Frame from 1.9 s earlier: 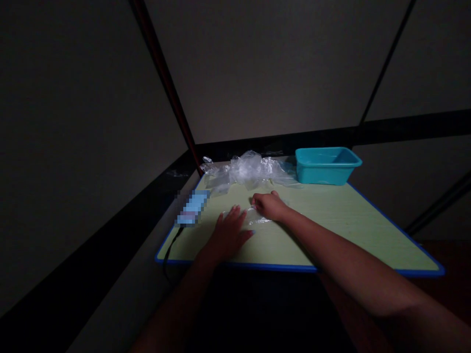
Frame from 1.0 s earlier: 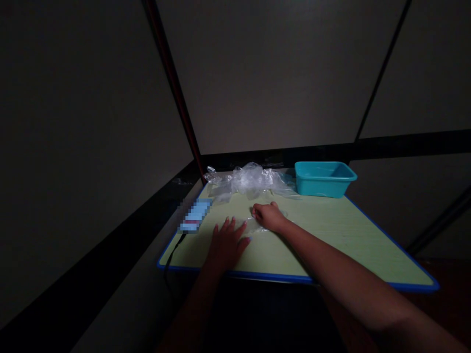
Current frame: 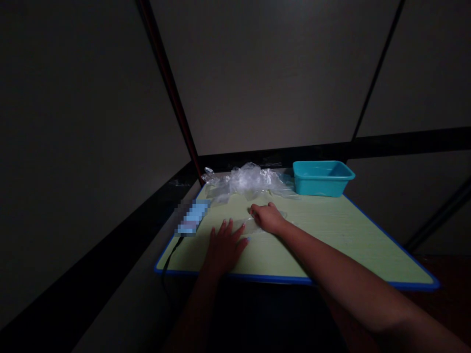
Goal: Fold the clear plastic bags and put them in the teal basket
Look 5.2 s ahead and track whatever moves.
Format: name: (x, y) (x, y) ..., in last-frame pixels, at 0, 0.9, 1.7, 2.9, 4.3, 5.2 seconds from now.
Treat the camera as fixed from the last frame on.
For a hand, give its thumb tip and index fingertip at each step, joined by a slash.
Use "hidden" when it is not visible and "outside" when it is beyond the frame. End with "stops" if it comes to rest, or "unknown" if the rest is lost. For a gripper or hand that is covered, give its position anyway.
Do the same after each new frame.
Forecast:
left hand: (245, 241)/(244, 226) (244, 240)/(242, 227) (258, 227)/(247, 219) (239, 231)/(229, 215) (248, 236)/(244, 222) (243, 234)/(232, 220)
right hand: (255, 216)/(251, 213) (247, 220)/(243, 206) (249, 236)/(240, 220) (245, 237)/(243, 216) (247, 234)/(243, 216) (255, 229)/(248, 214)

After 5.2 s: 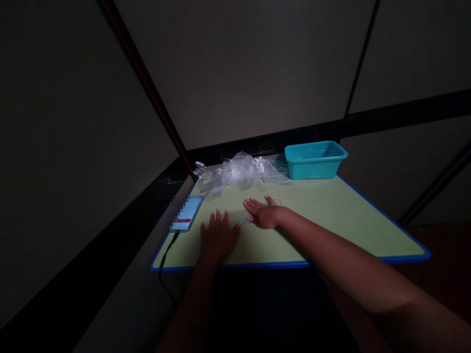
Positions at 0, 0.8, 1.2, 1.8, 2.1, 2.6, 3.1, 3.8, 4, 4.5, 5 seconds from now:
clear plastic bag: (243, 216) (249, 216) (246, 216) (244, 216) (246, 215) stops
left hand: (237, 225)/(226, 213) (256, 215)/(248, 205) (238, 217)/(233, 207) (233, 218)/(227, 207) (233, 218)/(228, 208) (234, 218)/(227, 205) (231, 219)/(230, 207) (234, 218)/(231, 207) stops
right hand: (249, 219)/(242, 204) (252, 222)/(241, 207) (248, 219)/(243, 205) (248, 220)/(243, 204) (257, 218)/(250, 201) (260, 202)/(260, 188) (234, 222)/(229, 209) (258, 218)/(254, 203) (272, 214)/(268, 199) (236, 224)/(234, 207) (252, 228)/(253, 209)

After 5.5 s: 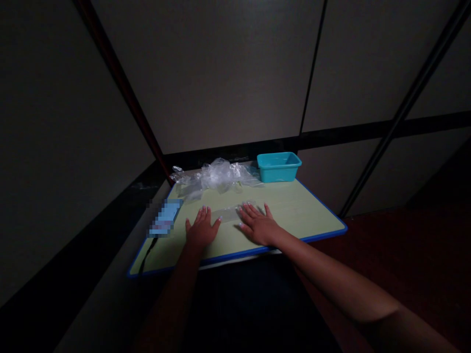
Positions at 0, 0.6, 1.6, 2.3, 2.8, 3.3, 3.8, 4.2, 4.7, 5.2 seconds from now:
left hand: (218, 218)/(210, 208) (211, 219)/(208, 208) (210, 221)/(209, 210) (210, 220)/(208, 210) (211, 219)/(209, 207) (236, 196)/(234, 200) (235, 201)/(236, 206) (229, 192)/(232, 198) (230, 196)/(231, 201) (233, 208)/(234, 210)
right hand: (239, 224)/(238, 209) (221, 224)/(222, 211) (214, 222)/(214, 209) (248, 203)/(247, 193) (247, 193)/(248, 190) (249, 199)/(251, 194) (248, 204)/(247, 199) (249, 203)/(247, 200) (247, 200)/(248, 201) (251, 202)/(248, 202)

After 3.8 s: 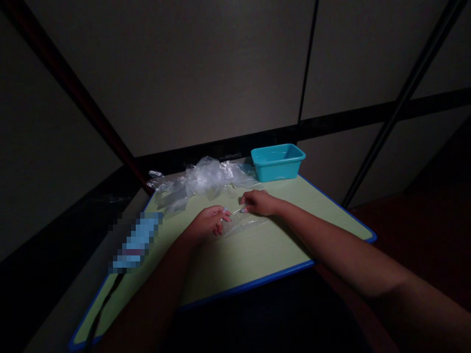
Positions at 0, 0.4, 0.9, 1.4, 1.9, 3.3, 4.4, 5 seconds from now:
left hand: (228, 211)/(230, 216) (218, 201)/(224, 207) (220, 206)/(223, 211) (225, 220)/(228, 221) (223, 223)/(229, 212) (226, 224)/(233, 214) (227, 225)/(233, 218) (222, 220)/(227, 215)
right hand: (244, 211)/(242, 205) (246, 209)/(243, 206) (242, 207)/(244, 208) (248, 209)/(244, 209) (252, 211)/(246, 212) (253, 207)/(248, 205) (248, 212)/(247, 210) (248, 211)/(244, 212)

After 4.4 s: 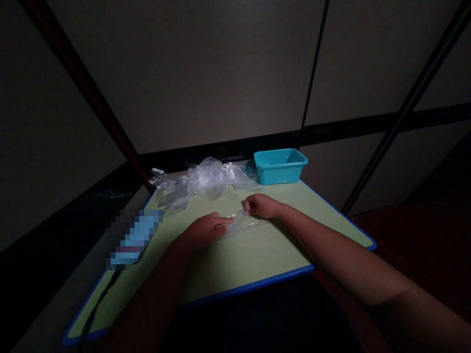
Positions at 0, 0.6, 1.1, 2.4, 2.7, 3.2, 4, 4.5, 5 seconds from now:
right hand: (248, 214)/(248, 211) (249, 213)/(244, 214) (253, 215)/(245, 219) (261, 208)/(254, 213) (240, 218)/(232, 204) (245, 232)/(241, 211) (236, 234)/(235, 213) unknown

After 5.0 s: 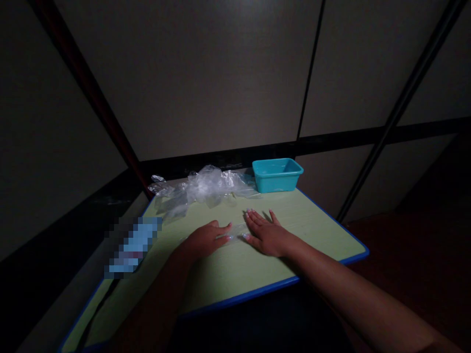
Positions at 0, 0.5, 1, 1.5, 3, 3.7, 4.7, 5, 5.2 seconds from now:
right hand: (243, 237)/(243, 215) (241, 242)/(236, 222) (248, 233)/(247, 214) (242, 236)/(239, 217) (255, 222)/(251, 224) (260, 220)/(255, 222) (246, 222)/(242, 217) (247, 223)/(245, 222) (249, 224)/(246, 225)

